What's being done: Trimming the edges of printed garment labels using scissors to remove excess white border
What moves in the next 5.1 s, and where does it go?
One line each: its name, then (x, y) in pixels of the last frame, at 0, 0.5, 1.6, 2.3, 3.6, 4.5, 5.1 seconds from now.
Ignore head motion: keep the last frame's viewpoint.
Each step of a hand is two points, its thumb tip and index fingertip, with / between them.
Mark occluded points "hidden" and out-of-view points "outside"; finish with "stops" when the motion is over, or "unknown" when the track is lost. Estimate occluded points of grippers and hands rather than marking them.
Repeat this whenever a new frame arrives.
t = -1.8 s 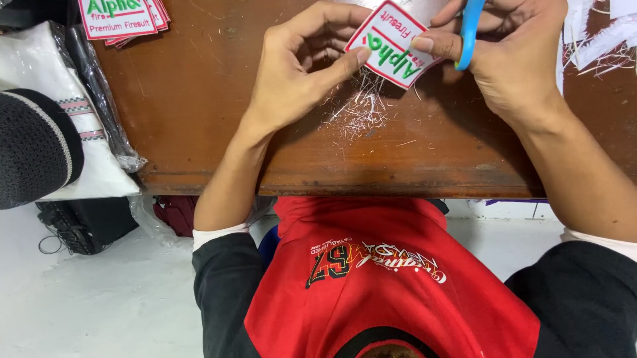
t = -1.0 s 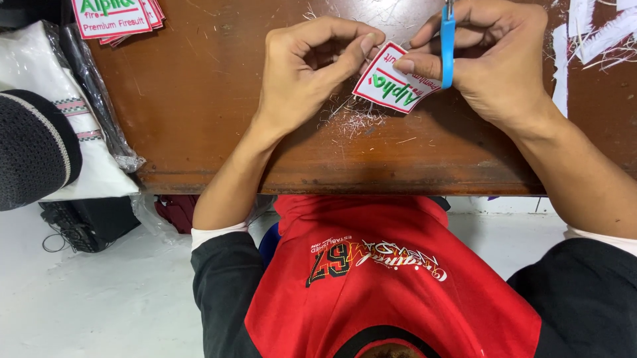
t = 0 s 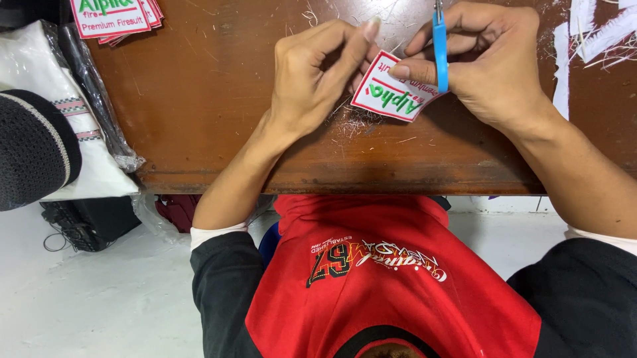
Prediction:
white Alpha label with red border: (396, 87) (397, 84) (396, 81) (393, 81) (379, 49) stops
blue-handled scissors: (439, 32) (445, 28) (449, 26) (448, 27) (411, 81) stops
left hand: (372, 34)/(374, 59) (380, 60)/(383, 57) (387, 56)/(389, 49) (378, 45)/(390, 49) (363, 33)/(361, 19) stops
right hand: (392, 73)/(414, 51) (393, 62)/(415, 41) (394, 59)/(421, 39) (394, 63)/(419, 41) (398, 132)/(414, 101) (401, 127)/(410, 99) (403, 128)/(412, 100)

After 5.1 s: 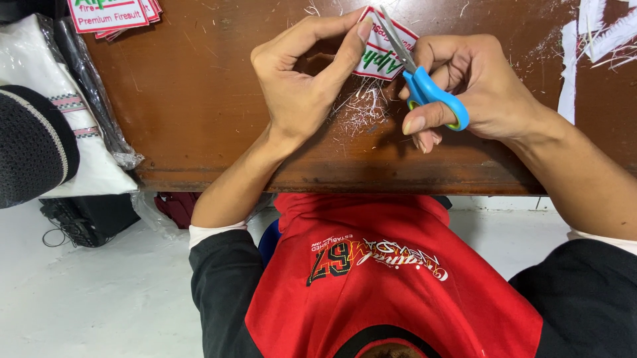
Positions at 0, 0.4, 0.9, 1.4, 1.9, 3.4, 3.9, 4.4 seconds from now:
white Alpha label with red border: (381, 47) (382, 46) (381, 47) (367, 60) (377, 83) (399, 121) (388, 89) (384, 73)
blue-handled scissors: (417, 79) (415, 79) (420, 70) (437, 43) (459, 27) (420, 53) (437, 31) (442, 41)
left hand: (366, 27)/(364, 17) (368, 28)/(364, 16) (365, 27)/(363, 17) (365, 30)/(367, 15) (386, 50)/(391, 39) (401, 64)/(401, 65) (382, 54)/(383, 49) (378, 42)/(377, 29)
right hand: (405, 128)/(414, 99) (400, 127)/(415, 98) (407, 122)/(419, 86) (403, 75)/(455, 33) (403, 54)/(433, 45) (400, 96)/(425, 59) (401, 82)/(444, 29) (403, 54)/(451, 15)

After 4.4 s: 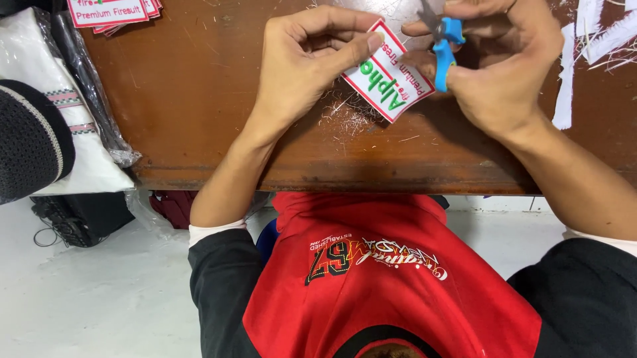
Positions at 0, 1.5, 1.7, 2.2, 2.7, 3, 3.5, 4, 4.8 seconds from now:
white Alpha label with red border: (385, 72) (391, 73) (392, 83) (399, 89) (402, 95) (403, 96) (397, 94) (380, 98) (378, 104)
blue-handled scissors: (443, 40) (470, 34) (469, 45) (460, 49) (450, 56) (448, 57) (438, 51) (430, 48) (426, 46)
left hand: (380, 40)/(379, 27) (401, 54)/(402, 45) (403, 59)/(401, 49) (401, 59)/(398, 53) (403, 65)/(401, 59) (402, 63)/(403, 56) (393, 55)/(392, 46) (378, 51)/(376, 44) (381, 49)/(377, 49)
right hand: (404, 52)/(453, 15) (419, 44)/(487, 15) (414, 55)/(480, 16) (418, 58)/(475, 18) (413, 64)/(467, 24) (416, 58)/(475, 21) (414, 75)/(455, 15) (417, 75)/(442, 22) (432, 39)/(447, 21)

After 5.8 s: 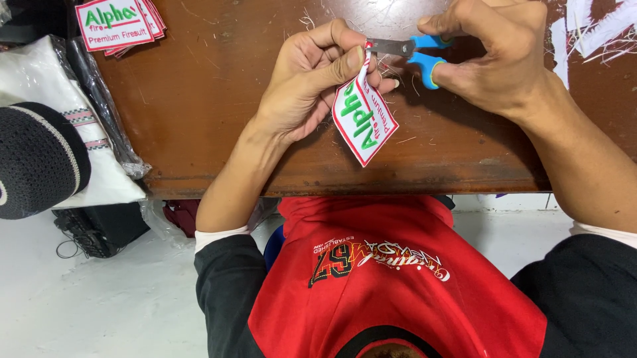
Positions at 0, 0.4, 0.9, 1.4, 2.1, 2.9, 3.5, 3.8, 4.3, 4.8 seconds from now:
white Alpha label with red border: (363, 113) (362, 112) (358, 115) (357, 113) (370, 107) (359, 101) stops
blue-handled scissors: (416, 53) (432, 39) (417, 48) (420, 47) (423, 43) (426, 42) (426, 46) (426, 48) (426, 45) (427, 42)
left hand: (360, 60)/(364, 57) (360, 56)/(360, 57) (362, 59)/(362, 57) (359, 59)/(361, 58) (362, 54)/(370, 45) (363, 46)/(366, 40) (365, 50)/(366, 49) stops
right hand: (419, 37)/(429, 27) (427, 45)/(442, 18) (433, 36)/(433, 19) (442, 43)/(440, 17) (448, 30)/(442, 13) (454, 30)/(451, 13) (452, 44)/(446, 18) (444, 43)/(447, 21) (448, 40)/(448, 18) (439, 38)/(452, 14)

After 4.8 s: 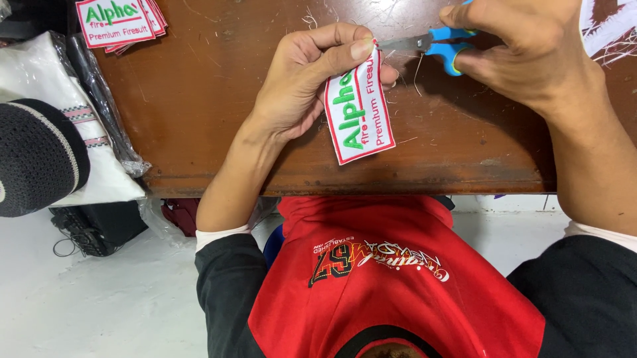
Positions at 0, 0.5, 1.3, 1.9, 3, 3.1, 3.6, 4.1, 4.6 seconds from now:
white Alpha label with red border: (358, 103) (356, 103) (364, 100) (375, 85) (365, 67) (361, 68) (354, 85) (357, 83) (359, 83)
blue-handled scissors: (430, 44) (429, 44) (434, 34) (441, 31) (416, 43) (409, 49) (403, 68) (396, 72) (398, 70)
left hand: (368, 50)/(373, 49) (365, 48)/(373, 47) (365, 42)/(366, 48) (363, 46)/(349, 30) (357, 32)/(362, 24) (350, 31)/(355, 23) (348, 38)/(347, 31) stops
right hand: (441, 40)/(455, 16) (454, 31)/(452, 16) (461, 32)/(457, 8) (409, 77)/(431, 44) (383, 93)/(427, 52) (387, 98)/(419, 61) (392, 104)/(409, 77) (382, 101)/(409, 81) (381, 98)/(413, 81)

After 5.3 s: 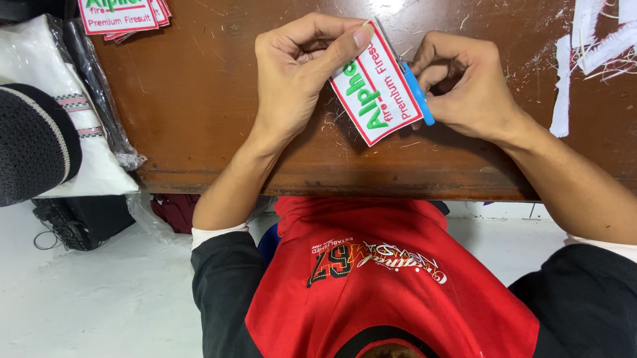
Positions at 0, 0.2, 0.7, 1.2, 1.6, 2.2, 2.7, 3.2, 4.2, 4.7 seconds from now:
white Alpha label with red border: (373, 85) (372, 86) (373, 86) (372, 81) (372, 79) (371, 76) (373, 76) (375, 81) (375, 76) (385, 66)
blue-handled scissors: (408, 73) (408, 74) (407, 73) (408, 71) (408, 72) (408, 73) (409, 70) (408, 71) (421, 53) (451, 30)
left hand: (366, 34)/(369, 33) (365, 36)/(368, 34) (366, 33)/(367, 34) (362, 31)/(365, 30) (360, 29)/(362, 26) (360, 27)/(361, 24) (362, 29)/(363, 26) (366, 32)/(368, 33) (364, 30)/(365, 23) (363, 23)/(378, 9)
right hand: (391, 100)/(420, 83) (393, 97)/(423, 86) (391, 94)/(422, 86) (390, 94)/(424, 84) (392, 99)/(425, 83) (391, 103)/(423, 84) (392, 99)/(424, 81) (393, 96)/(424, 84) (398, 85)/(435, 63) (408, 64)/(452, 30)

